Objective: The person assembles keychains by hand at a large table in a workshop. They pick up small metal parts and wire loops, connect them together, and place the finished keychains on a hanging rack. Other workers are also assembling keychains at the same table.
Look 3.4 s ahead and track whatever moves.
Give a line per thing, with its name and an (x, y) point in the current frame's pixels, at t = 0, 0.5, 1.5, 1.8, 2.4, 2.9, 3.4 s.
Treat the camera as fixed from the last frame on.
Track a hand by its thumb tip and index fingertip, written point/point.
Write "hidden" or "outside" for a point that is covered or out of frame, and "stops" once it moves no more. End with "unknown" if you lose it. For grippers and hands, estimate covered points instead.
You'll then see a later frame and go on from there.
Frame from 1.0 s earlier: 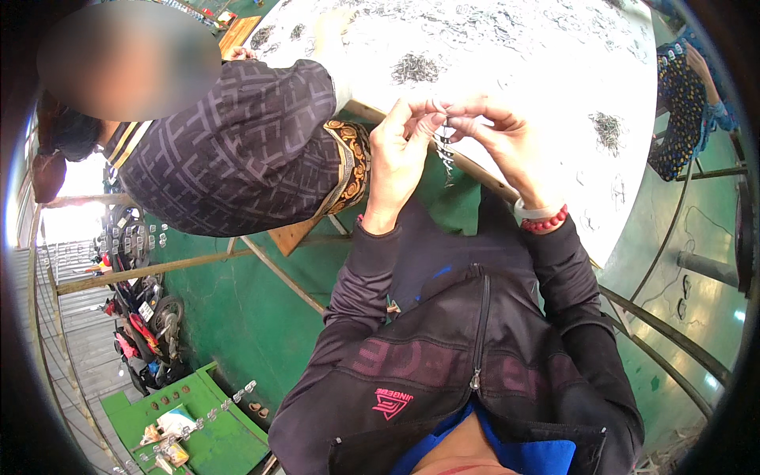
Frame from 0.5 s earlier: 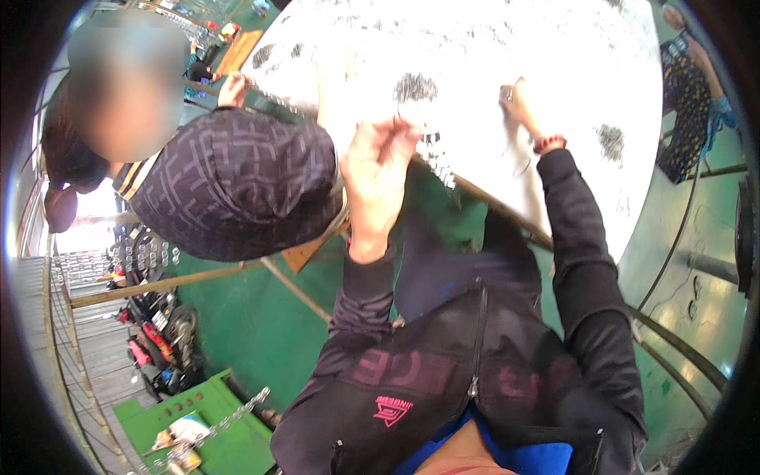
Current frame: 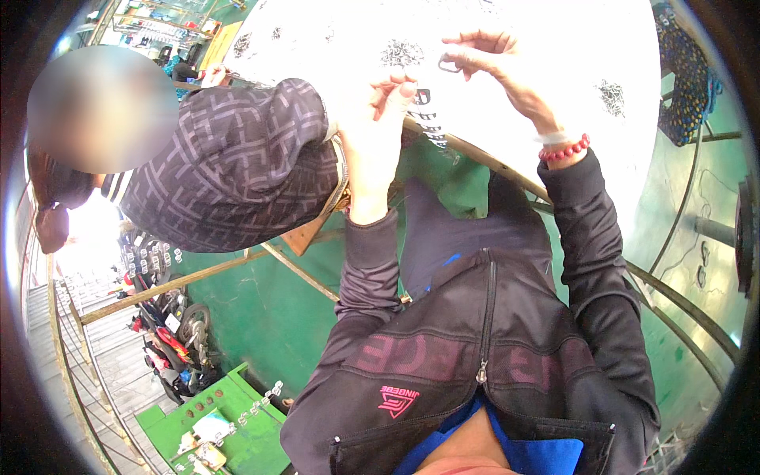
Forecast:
chain of metal buckles and wire hooks: (431, 121) (457, 156) (446, 145) (454, 160) (403, 219) (221, 438) hidden
silver metal buckle: (449, 63) (457, 125) hidden hidden hidden hidden hidden
left hand: (413, 87)/(402, 76) (455, 145)/(453, 140) (406, 49)/(406, 48) (415, 96)/(414, 91) (359, 173)/(342, 173) (128, 448)/(121, 443) outside/(148, 471)
right hand: (458, 55)/(443, 41) (468, 126)/(465, 116) (465, 147)/(461, 137) (468, 149)/(463, 140) (435, 102)/(408, 92) (403, 110)/(398, 110) (428, 114)/(425, 117)

